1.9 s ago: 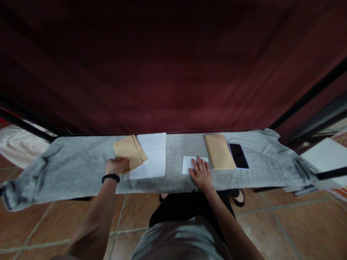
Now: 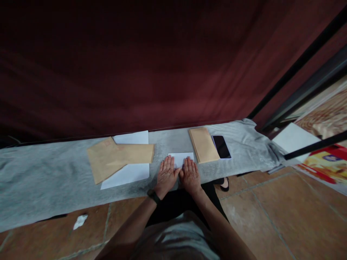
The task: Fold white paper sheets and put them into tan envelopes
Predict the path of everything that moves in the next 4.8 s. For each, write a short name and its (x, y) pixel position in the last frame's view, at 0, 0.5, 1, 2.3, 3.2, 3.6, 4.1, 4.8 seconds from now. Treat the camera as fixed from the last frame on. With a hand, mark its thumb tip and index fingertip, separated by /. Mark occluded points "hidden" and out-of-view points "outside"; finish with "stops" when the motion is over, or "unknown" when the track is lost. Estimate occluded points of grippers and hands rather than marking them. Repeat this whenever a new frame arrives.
tan envelope: (131, 154) (131, 154) (131, 154) (131, 154) (131, 154) (131, 154) (130, 154) (155, 165)
folded white paper: (181, 161) (181, 161) (181, 161) (180, 166) (180, 169) (179, 170) (189, 161) (189, 161)
left hand: (177, 170)/(173, 158) (179, 169)/(175, 157) (177, 160)/(177, 153) (178, 181)/(182, 169) (175, 176)/(174, 164) (173, 176)/(171, 165) (153, 160)/(151, 156) (175, 175)/(177, 174)
right hand: (181, 171)/(185, 160) (184, 175)/(188, 164) (184, 174)/(183, 165) (180, 177)/(179, 166) (187, 177)/(187, 166) (183, 177)/(183, 165) (180, 177)/(180, 166) (177, 166)/(170, 164)

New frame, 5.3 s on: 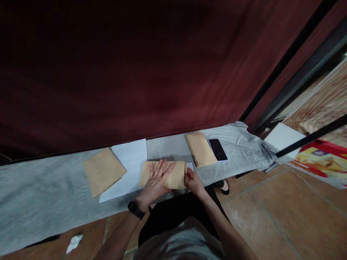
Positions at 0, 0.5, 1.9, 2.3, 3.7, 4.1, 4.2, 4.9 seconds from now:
tan envelope: (163, 175) (166, 177) (173, 177) (177, 182) (181, 193) (183, 193) (182, 193) (178, 188)
left hand: (172, 188)/(172, 164) (175, 192)/(178, 165) (178, 189)/(184, 167) (181, 195)/(192, 178) (173, 201)/(187, 187) (172, 203)/(186, 185) (171, 201)/(185, 183) (165, 194)/(176, 179)
right hand: (185, 175)/(182, 175) (186, 176)/(184, 176) (192, 182)/(187, 183) (194, 196)/(187, 193) unknown

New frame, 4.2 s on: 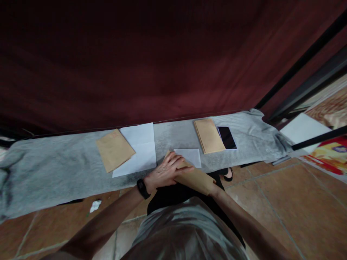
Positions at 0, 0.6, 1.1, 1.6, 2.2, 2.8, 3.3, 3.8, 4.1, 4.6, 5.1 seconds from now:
tan envelope: (188, 176) (184, 171) (182, 171) (176, 162) (164, 152) (161, 153) (162, 154) (166, 151) (166, 152) (167, 153) (173, 154)
folded white paper: (187, 157) (187, 157) (187, 157) (187, 157) (187, 157) (187, 158) (204, 154) (201, 154) (200, 158) stops
left hand: (177, 182)/(191, 167) (171, 175)/(182, 162) (177, 177)/(190, 167) (175, 170)/(185, 156) (168, 161)/(170, 142) (164, 163)/(166, 143) (165, 164)/(168, 144) (170, 162)/(173, 141) (171, 163)/(173, 142) (173, 164)/(176, 143) (178, 166)/(182, 144)

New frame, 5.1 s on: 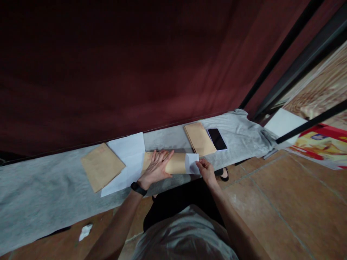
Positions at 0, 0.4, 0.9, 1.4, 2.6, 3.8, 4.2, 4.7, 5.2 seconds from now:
tan envelope: (165, 163) (169, 163) (172, 161) (170, 161) (172, 161) (173, 150) stops
left hand: (172, 175)/(173, 152) (176, 176)/(177, 152) (179, 175)/(177, 154) (172, 172)/(173, 172) (175, 171)/(171, 172) (168, 158)/(165, 148) (180, 147)/(180, 140) (182, 153)/(183, 144) (173, 175)/(177, 168)
right hand: (196, 161)/(196, 165) (190, 164)/(189, 165) (192, 162)/(190, 166) (190, 162)/(189, 168) (190, 164)/(192, 165) (184, 166)/(180, 162) (182, 168)/(179, 161) (183, 167)/(179, 162) (183, 167)/(180, 165)

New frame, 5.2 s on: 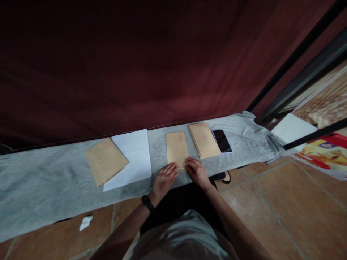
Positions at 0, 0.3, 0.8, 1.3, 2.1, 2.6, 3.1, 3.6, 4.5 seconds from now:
left hand: (176, 175)/(180, 168) (177, 173)/(180, 169) (175, 175)/(181, 170) (175, 174)/(180, 171) (175, 173)/(179, 172) (174, 173)/(179, 169) (178, 167)/(178, 168) (184, 148)/(185, 140) (176, 170)/(180, 167)
right hand: (187, 168)/(184, 165) (186, 172)/(183, 168) (180, 167)/(176, 165) (174, 148)/(174, 139) (171, 160)/(166, 154) (176, 146)/(178, 138) (183, 171)/(180, 161) (183, 171)/(179, 162) (185, 169)/(183, 167)

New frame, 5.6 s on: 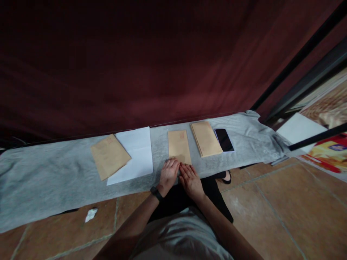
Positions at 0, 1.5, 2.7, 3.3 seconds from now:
left hand: (178, 165)/(180, 165) (175, 179)/(176, 166) (188, 142)/(188, 134) (176, 165)/(177, 156)

